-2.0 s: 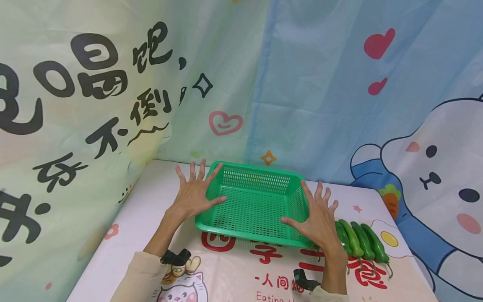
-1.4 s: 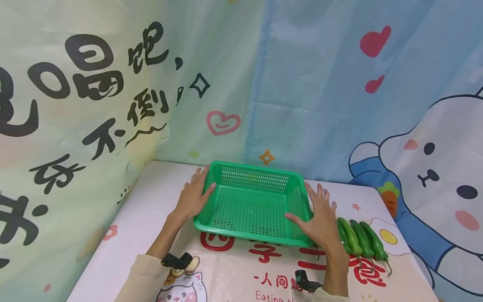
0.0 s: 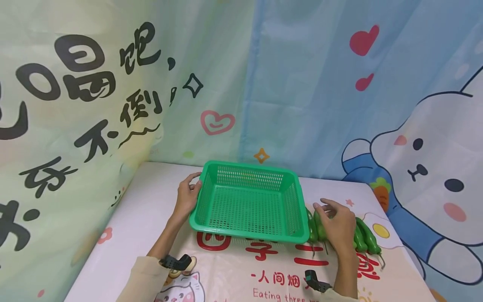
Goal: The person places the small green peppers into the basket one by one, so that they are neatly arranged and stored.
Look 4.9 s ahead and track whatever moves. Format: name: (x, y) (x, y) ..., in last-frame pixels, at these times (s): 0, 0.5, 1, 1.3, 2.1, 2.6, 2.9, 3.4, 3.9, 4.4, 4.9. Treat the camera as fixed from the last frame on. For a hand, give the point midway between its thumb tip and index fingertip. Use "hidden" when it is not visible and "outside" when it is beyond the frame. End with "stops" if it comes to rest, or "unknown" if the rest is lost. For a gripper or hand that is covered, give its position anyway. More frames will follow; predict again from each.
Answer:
right hand: (322, 199) (335, 206) (348, 207) (357, 210) (370, 216) (369, 219) stops

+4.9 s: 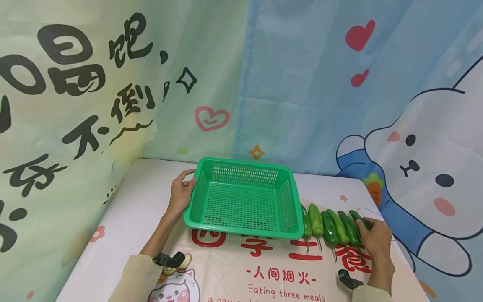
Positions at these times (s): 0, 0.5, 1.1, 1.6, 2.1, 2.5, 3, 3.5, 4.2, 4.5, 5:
small green pepper: (361, 223) (359, 219) (346, 211) (338, 208) (332, 204) (327, 204) (319, 201) (309, 199) (300, 194) (297, 194) (290, 194)
right hand: (364, 218) (361, 213) (351, 203) (346, 202) (341, 197) (337, 197) (328, 193) (318, 190) (309, 186) (306, 185) (298, 185)

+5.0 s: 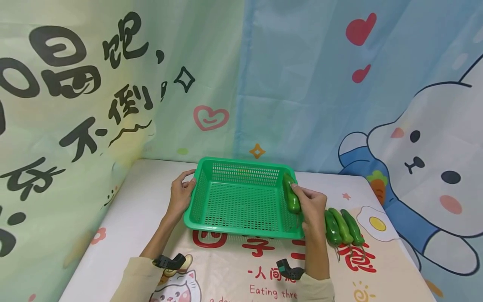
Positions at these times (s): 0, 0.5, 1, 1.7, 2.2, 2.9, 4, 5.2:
small green pepper: (291, 194) (284, 193) (277, 193) (267, 195) (259, 194) (249, 194) (227, 194) (211, 191)
right hand: (299, 184) (292, 185) (286, 185) (275, 185) (268, 185) (258, 187) (237, 185) (220, 182)

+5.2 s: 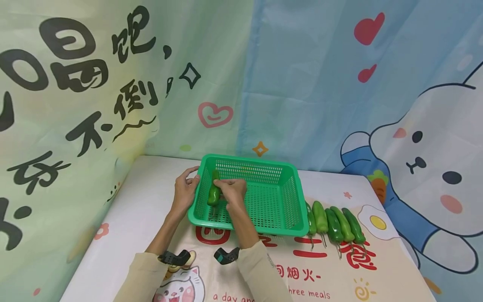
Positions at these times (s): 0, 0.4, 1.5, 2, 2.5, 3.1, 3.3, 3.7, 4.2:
small green pepper: (214, 189) (211, 188) (211, 190) (211, 197) (214, 198) stops
right hand: (224, 180) (220, 180) (222, 179) (221, 185) (222, 183) (224, 185) (225, 185) (232, 185) (239, 183)

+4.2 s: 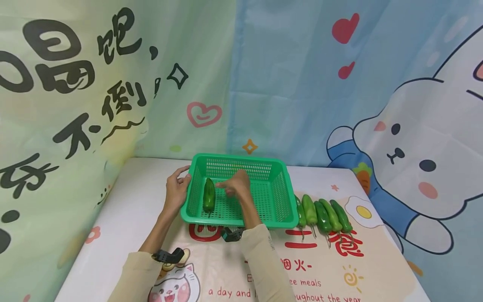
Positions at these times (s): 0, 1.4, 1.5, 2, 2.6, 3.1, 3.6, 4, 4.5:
right hand: (230, 181) (252, 180) (254, 180) (264, 180) (281, 179) (295, 180) (315, 181) (328, 188) (341, 195)

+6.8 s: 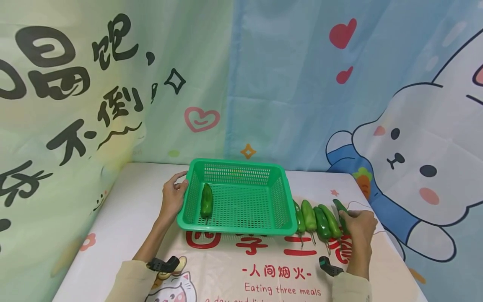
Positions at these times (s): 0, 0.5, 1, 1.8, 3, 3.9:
small green pepper: (343, 216) (340, 209) (329, 201) (312, 192) (288, 182) (263, 181)
right hand: (349, 210) (346, 202) (337, 197) (321, 187) (296, 180) (273, 178)

